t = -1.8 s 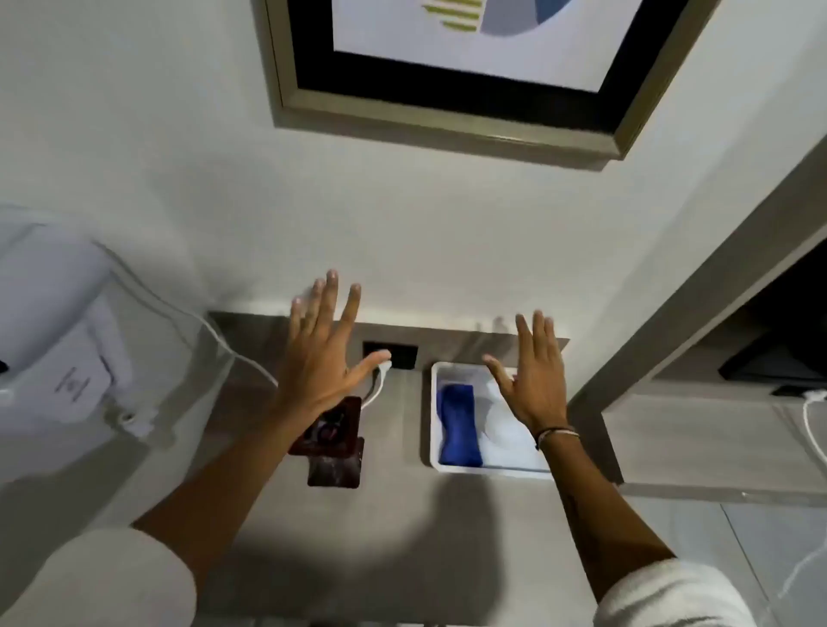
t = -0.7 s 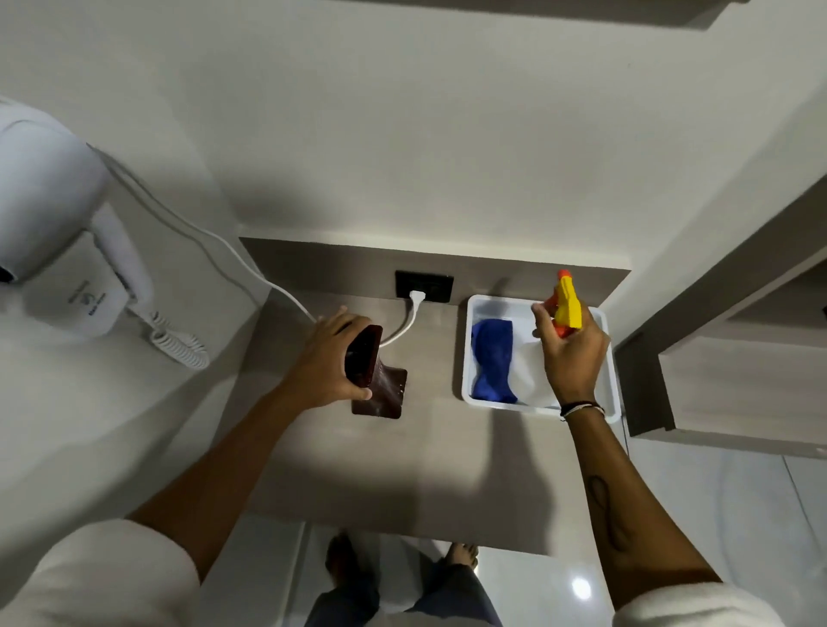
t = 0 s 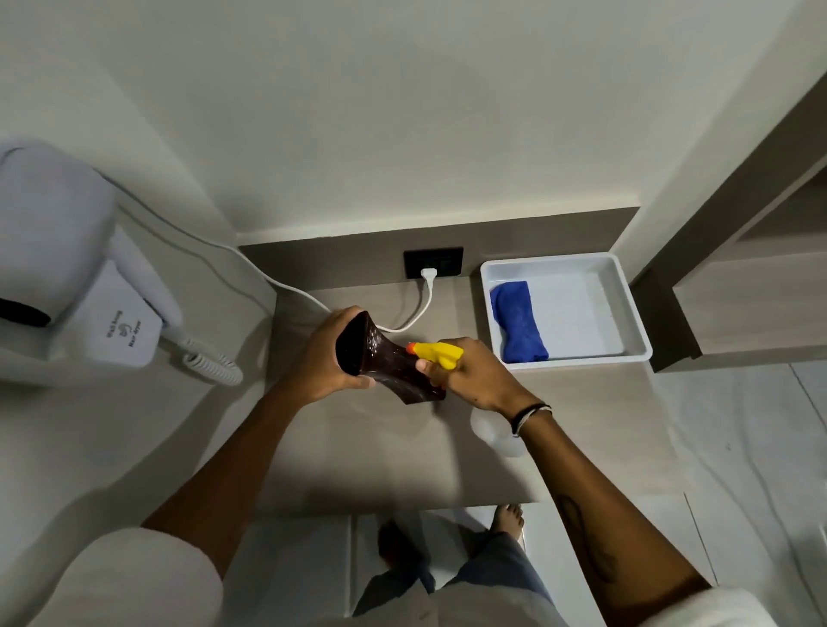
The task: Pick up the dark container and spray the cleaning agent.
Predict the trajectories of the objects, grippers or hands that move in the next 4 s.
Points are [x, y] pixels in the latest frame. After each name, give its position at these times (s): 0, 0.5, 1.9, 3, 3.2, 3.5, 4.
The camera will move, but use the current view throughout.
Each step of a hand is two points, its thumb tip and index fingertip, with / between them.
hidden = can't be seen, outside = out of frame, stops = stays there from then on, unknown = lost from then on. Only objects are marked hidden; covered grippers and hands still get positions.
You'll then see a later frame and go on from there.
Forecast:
dark red vase: [390, 362] [385, 360] [388, 360] [383, 368] [386, 371] [395, 373] [412, 367]
spray bottle with yellow trigger head: [476, 398] [507, 403] [483, 406] [477, 412] [499, 414] [541, 406] [591, 293]
left hand: [373, 387]/[360, 315] [367, 376]/[357, 336] [370, 338]/[344, 358] [371, 368]/[351, 355] [369, 368]/[348, 357] [378, 368]/[356, 354] [418, 394]/[397, 324]
right hand: [418, 361]/[411, 346] [446, 364]/[442, 352] [406, 390]/[414, 381] [404, 400]/[406, 376] [426, 399]/[428, 373] [488, 384]/[500, 390] [586, 269]/[592, 256]

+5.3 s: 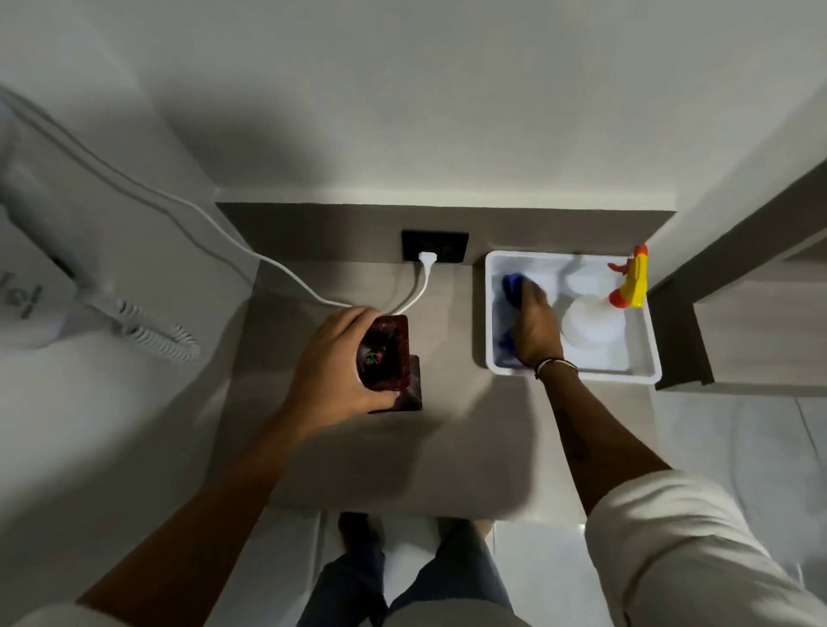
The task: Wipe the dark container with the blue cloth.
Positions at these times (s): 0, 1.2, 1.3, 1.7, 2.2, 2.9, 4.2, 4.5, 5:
dark red vase: [390, 365] [352, 389] [369, 387] [376, 388] [386, 389] [375, 383] [373, 394] [366, 402] [390, 395]
blue cloth: [512, 310] [408, 381] [434, 420] [429, 408] [358, 399] [440, 423] [449, 393] [435, 430] [343, 409]
left hand: [398, 394]/[383, 317] [335, 426]/[328, 353] [340, 407]/[320, 340] [361, 441]/[336, 339] [344, 424]/[336, 355] [353, 389]/[332, 328] [335, 431]/[327, 362] [348, 394]/[317, 322] [335, 421]/[335, 363]
right hand: [526, 320]/[530, 283] [408, 419]/[414, 361] [452, 418]/[464, 369] [447, 404]/[461, 355] [351, 422]/[353, 370] [454, 421]/[450, 370] [451, 432]/[459, 378] [453, 423]/[437, 385] [352, 441]/[361, 364]

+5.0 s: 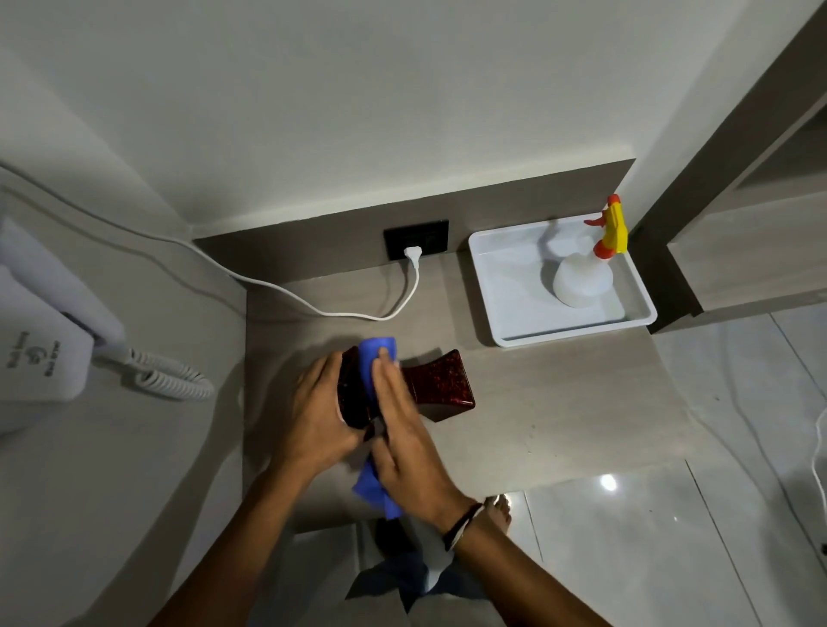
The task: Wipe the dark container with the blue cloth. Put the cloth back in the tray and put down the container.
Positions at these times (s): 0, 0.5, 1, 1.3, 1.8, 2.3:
dark red vase: [413, 387] [414, 381] [400, 379] [398, 373] [412, 356] [411, 355]
blue cloth: [375, 407] [383, 402] [423, 366] [490, 352] [501, 268] [500, 268]
left hand: [366, 424]/[353, 368] [374, 428]/[349, 352] [376, 423]/[346, 346] [395, 405]/[361, 326] [438, 384]/[387, 312] [452, 382]/[387, 315]
right hand: [388, 439]/[381, 361] [396, 447]/[386, 368] [432, 425]/[423, 360] [513, 390]/[504, 328] [508, 295]/[511, 249] [490, 311]/[494, 265]

